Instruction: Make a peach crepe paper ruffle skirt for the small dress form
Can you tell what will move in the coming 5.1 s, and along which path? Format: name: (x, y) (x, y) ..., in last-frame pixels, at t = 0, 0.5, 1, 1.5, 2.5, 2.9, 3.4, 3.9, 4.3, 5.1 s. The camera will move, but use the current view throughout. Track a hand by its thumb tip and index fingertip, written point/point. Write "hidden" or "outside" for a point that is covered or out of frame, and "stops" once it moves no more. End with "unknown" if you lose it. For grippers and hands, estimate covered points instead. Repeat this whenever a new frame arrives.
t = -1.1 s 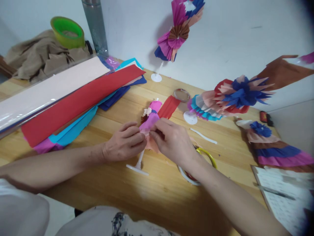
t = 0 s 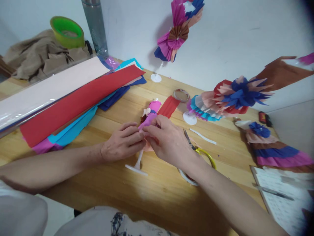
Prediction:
peach crepe paper ruffle: (148, 144) (147, 144) (146, 146) (142, 144) (145, 144) (146, 145) (148, 145) (147, 146) (150, 147) (139, 140)
left hand: (144, 145)/(147, 145) (141, 139)/(143, 144) (142, 140)/(145, 142) (138, 134)/(139, 139) (139, 138)/(140, 144) (140, 142)/(139, 148) (142, 137)/(141, 142) (142, 141)/(144, 144) (141, 141)/(143, 146) (136, 129)/(135, 132)
right hand: (148, 134)/(143, 133) (148, 130)/(142, 132) (147, 129)/(142, 132) (143, 133)/(141, 134) (146, 126)/(142, 131) (146, 125)/(143, 129) (146, 127)/(141, 130) (145, 131)/(139, 132) (143, 127)/(141, 131) (140, 130)/(140, 133)

